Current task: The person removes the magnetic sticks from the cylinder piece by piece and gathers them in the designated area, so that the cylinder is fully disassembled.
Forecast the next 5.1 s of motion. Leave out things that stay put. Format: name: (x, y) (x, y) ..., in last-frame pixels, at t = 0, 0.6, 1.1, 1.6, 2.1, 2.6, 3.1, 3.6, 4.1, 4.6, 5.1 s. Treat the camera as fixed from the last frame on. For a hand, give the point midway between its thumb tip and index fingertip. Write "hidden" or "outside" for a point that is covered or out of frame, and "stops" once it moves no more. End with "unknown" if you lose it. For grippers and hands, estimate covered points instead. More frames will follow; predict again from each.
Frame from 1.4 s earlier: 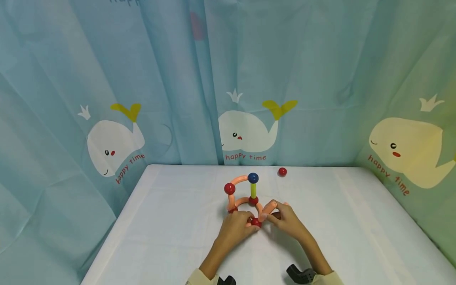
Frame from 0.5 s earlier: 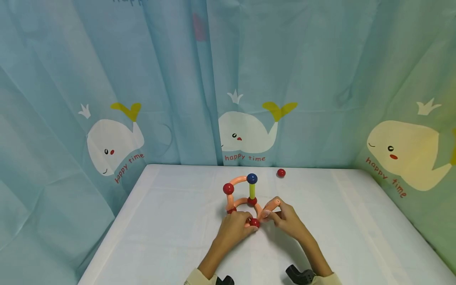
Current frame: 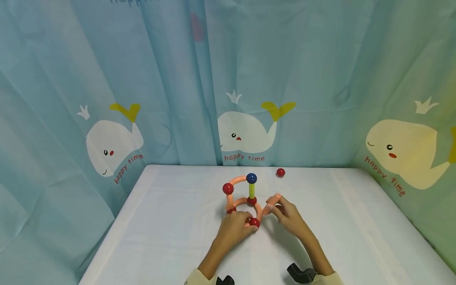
straight peach magnetic stick: (271, 204) (296, 201) (312, 212) (315, 215) stops
left hand: (263, 226) (264, 225) (264, 225) (263, 225) (263, 225) (263, 225) (263, 225) (272, 215) (240, 188) (237, 189) (240, 194)
right hand: (277, 205) (303, 198) (320, 210) (324, 212) (324, 211) (324, 211) (326, 209) (296, 201) (261, 221) stops

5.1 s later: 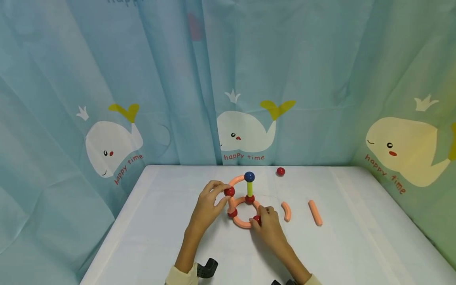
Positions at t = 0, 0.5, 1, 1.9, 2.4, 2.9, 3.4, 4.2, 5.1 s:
curved peach magnetic stick: (232, 206) (239, 210) (247, 214) (250, 213) (251, 214) (255, 218) (257, 218) (274, 207) (294, 212)
curved peach magnetic stick: (237, 180) (233, 184) (230, 187) stops
blue magnetic ball: (249, 177) (243, 178) (235, 179) (230, 180) stops
red magnetic ball: (229, 192) (234, 199) (239, 203) stops
left hand: (239, 193) (243, 202) (249, 205) (253, 203) stops
right hand: (263, 219) (266, 210) (263, 204) (259, 194) (255, 207) (257, 208) (257, 209) (276, 196) (300, 204)

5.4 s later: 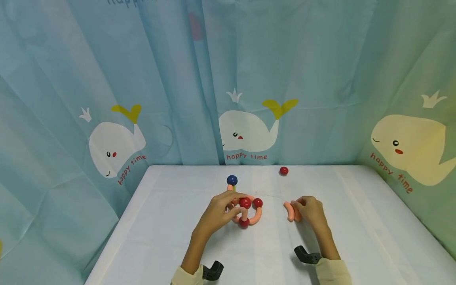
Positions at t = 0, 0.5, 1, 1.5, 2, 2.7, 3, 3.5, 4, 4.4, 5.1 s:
curved peach magnetic stick: (229, 188) (229, 188) (229, 188) (229, 188) (233, 198) (238, 202) (239, 202) (239, 202) (239, 202) (236, 204) (231, 198)
red magnetic ball: (245, 203) (245, 203) (245, 203) (245, 203) (245, 203) (252, 202) (253, 201) (252, 200) stops
right hand: (304, 205) (303, 205) (304, 202) (279, 199) (267, 205) (266, 199) (268, 190) (261, 202) (261, 200) (260, 199) (257, 200)

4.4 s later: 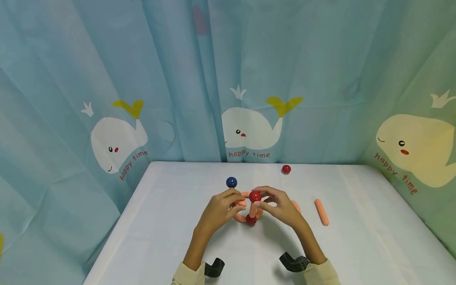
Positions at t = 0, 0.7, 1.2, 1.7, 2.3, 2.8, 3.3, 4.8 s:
curved peach magnetic stick: (238, 202) (233, 197) (233, 198) (233, 197) (233, 197) (228, 195) (227, 194) (211, 195)
left hand: (253, 205) (251, 206) (251, 205) (238, 198) (242, 199) (240, 193) (238, 188) (224, 190)
right hand: (263, 198) (260, 199) (261, 200) (269, 186) (245, 181) (242, 182) stops

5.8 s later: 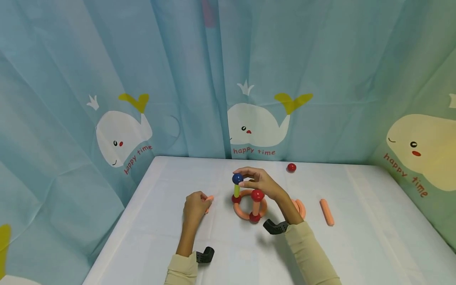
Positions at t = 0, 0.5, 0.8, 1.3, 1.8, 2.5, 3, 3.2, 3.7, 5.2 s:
blue magnetic ball: (237, 179) (237, 179) (237, 179) (237, 178) (237, 178) (259, 161) (298, 161) (303, 166) (300, 168) (301, 169)
left hand: (219, 200) (229, 191) (243, 188) (247, 190) (248, 191) (248, 190) (248, 189) (248, 189) (248, 189) (245, 185)
right hand: (247, 179) (246, 179) (247, 179) (246, 179) (246, 179) (268, 161) (307, 161) (312, 166) (310, 168) (317, 156)

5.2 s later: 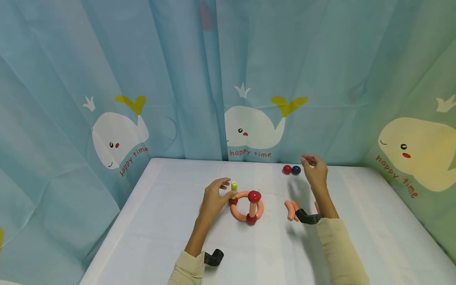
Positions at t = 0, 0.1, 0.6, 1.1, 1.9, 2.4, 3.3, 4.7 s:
red magnetic ball: (254, 196) (254, 196) (254, 196) (254, 196) (255, 197) (255, 195) (266, 177) (266, 168)
left hand: (242, 186) (242, 187) (255, 206) (266, 209) stops
right hand: (312, 157) (308, 158) (278, 180) (261, 198) (262, 200) (261, 199) (273, 178) (277, 168)

